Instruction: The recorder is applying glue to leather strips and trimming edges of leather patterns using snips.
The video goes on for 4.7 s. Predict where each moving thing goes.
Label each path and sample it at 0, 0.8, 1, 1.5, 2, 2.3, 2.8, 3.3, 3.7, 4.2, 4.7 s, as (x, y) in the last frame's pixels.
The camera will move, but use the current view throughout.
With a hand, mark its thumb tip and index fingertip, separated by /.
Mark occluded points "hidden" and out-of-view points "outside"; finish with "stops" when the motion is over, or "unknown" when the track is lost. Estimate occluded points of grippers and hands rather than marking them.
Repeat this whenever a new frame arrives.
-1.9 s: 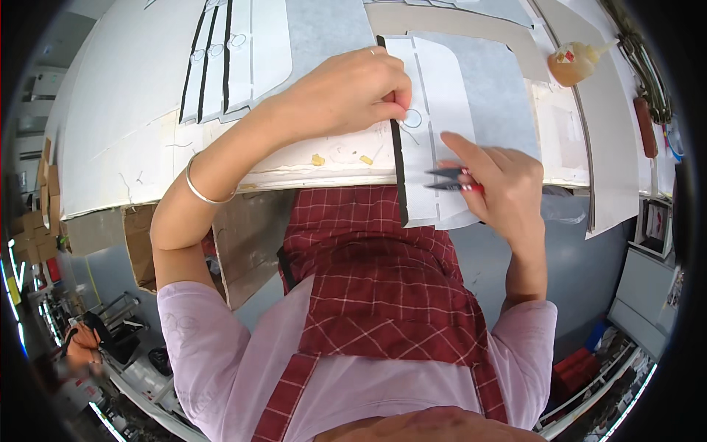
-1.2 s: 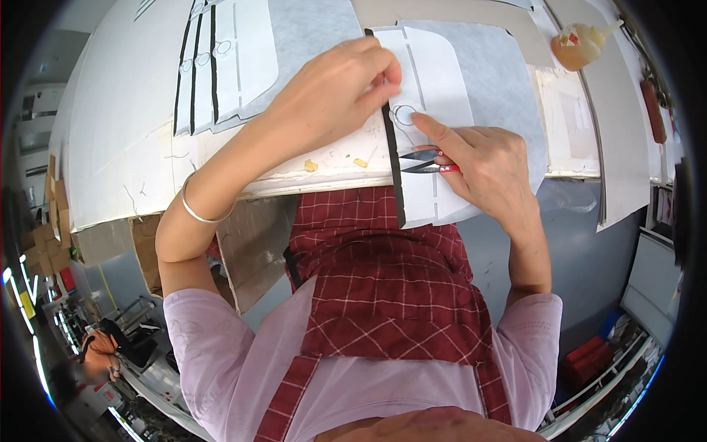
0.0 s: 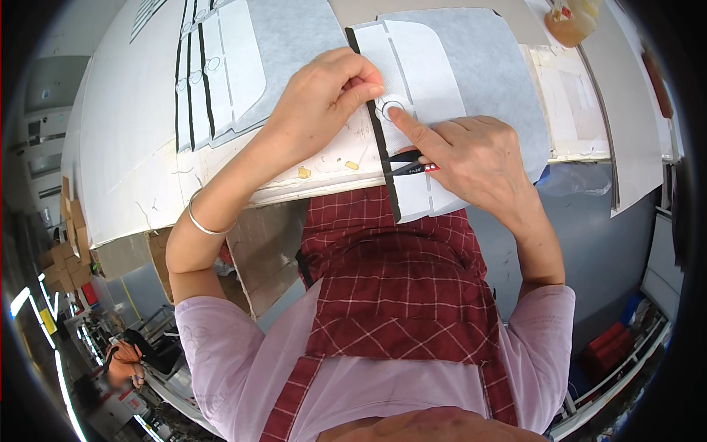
red and black thread snips: (422, 162) (419, 164) (419, 164) (419, 164) (419, 165) (419, 164) (421, 166) (422, 166) (423, 166) (428, 166) (452, 150)
left hand: (376, 93)/(370, 89) (375, 100)/(376, 93) (378, 99)/(376, 95) (380, 98)/(375, 93) (379, 97)/(373, 95) (384, 100)/(375, 95) (374, 83)/(367, 79) (321, 67)/(313, 63) (361, 108)/(367, 91) (364, 95)/(365, 87) (368, 105)/(366, 92)
right hand: (424, 150)/(397, 114) (423, 148)/(405, 116) (422, 147)/(404, 115) (419, 149)/(403, 117) (418, 147)/(404, 118) (418, 147)/(404, 118) (420, 149)/(404, 118) (418, 150)/(405, 120) (419, 152)/(403, 118) (435, 155)/(402, 118) (448, 148)/(423, 117)

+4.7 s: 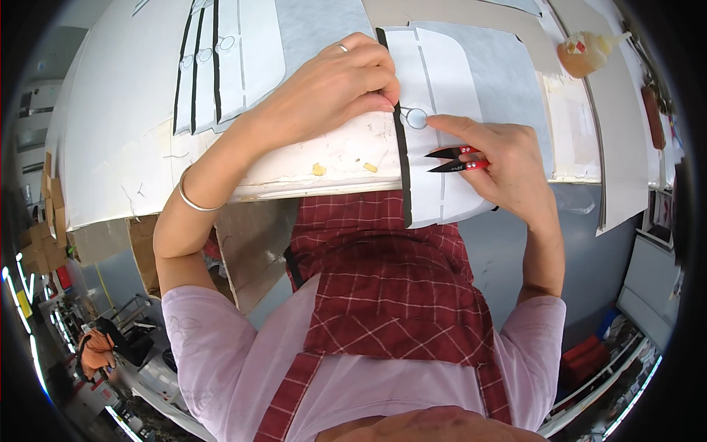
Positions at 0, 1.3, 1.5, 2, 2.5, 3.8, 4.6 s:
red and black thread snips: (462, 159) (445, 77) (454, 56) (459, 60) (451, 76) (581, 157) (615, 96)
gray and white leather panel with black edge: (471, 119) (471, 119) (471, 119) (471, 119) (471, 119) (471, 119) (451, 1)
left hand: (385, 106)/(384, 93) (397, 88)/(399, 66) (407, 103)/(408, 84) (391, 92)/(388, 87) (396, 83)/(391, 80) (272, 201)/(264, 191) (322, 15)/(322, 0)
right hand: (457, 157)/(439, 125) (405, 100)/(413, 97) (406, 81)/(410, 82) (420, 72)/(427, 68) (426, 89)/(454, 87) (550, 153)/(575, 165) (552, 62)/(586, 91)

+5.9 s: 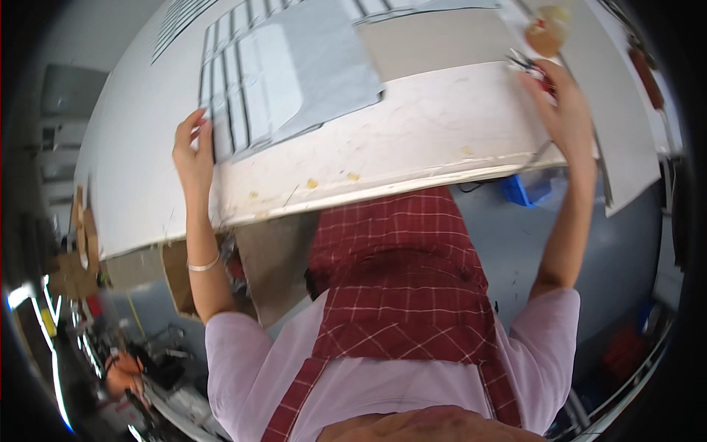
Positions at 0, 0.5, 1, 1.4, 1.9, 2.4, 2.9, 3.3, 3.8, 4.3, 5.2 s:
blue plastic bin: (526, 190) (526, 190) (508, 197) (531, 207) (519, 222) (498, 246) (511, 257) stops
clear plastic bag: (547, 183) (547, 183) (547, 183) (547, 183) (547, 183) (547, 183) (535, 274) (528, 276) (520, 280) (509, 298) (509, 298)
left hand: (209, 125)/(202, 110) (210, 133)/(207, 127) (177, 201)/(173, 190) (161, 242)/(153, 235) (169, 167)/(166, 165) (135, 199)/(126, 189) (350, 206)/(373, 158) (356, 236)/(388, 183) (353, 228)/(385, 174) (346, 233)/(371, 180) (292, 257)/(312, 224)
right hand: (522, 77)/(531, 62) (559, 196)/(565, 191) (510, 211)/(524, 198) (505, 199)/(516, 185) (501, 215)/(504, 202) (464, 249)/(464, 242) (450, 251)/(451, 247) (442, 209)/(438, 207) (463, 254)/(464, 248) (434, 203)/(437, 200) unknown

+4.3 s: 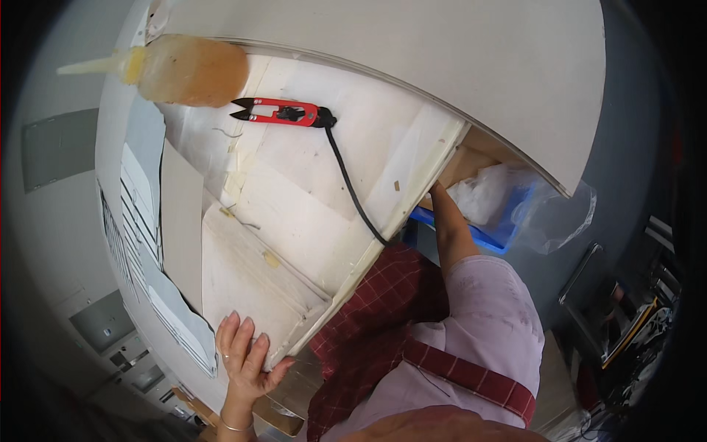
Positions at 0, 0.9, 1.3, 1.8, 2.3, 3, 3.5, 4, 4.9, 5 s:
stack of black leather panels with gray and white backing: hidden hidden hidden hidden hidden (451, 211) (598, 348) (309, 339) (238, 371) (240, 374)
left hand: (295, 362)/(266, 334) (287, 388)/(273, 371) (289, 395)/(284, 382) (300, 361)/(267, 325) (300, 330)/(273, 293) (293, 318)/(271, 285) (326, 362)/(324, 322) (271, 309)/(302, 285) (215, 397)/(206, 391) (211, 398)/(204, 392)

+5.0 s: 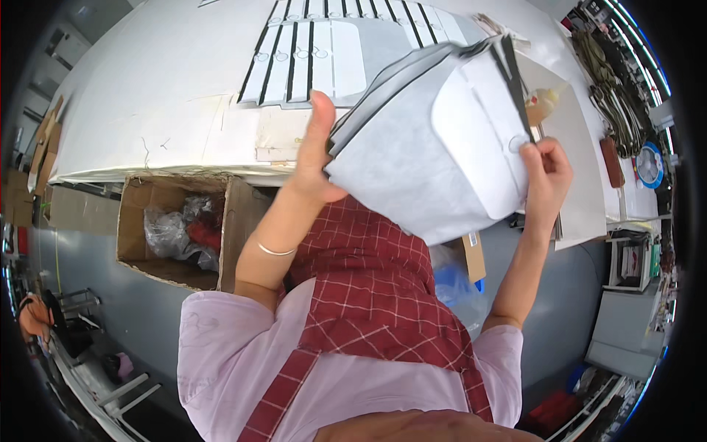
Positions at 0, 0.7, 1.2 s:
stack of black leather panels with gray and white backing: (431, 141) (475, 186) (460, 199)
left hand: (286, 96)/(389, 92) (466, 182)/(455, 191) (436, 199)/(439, 203)
right hand: (523, 141)/(531, 154) (509, 139)/(545, 109) (489, 152)/(510, 112)

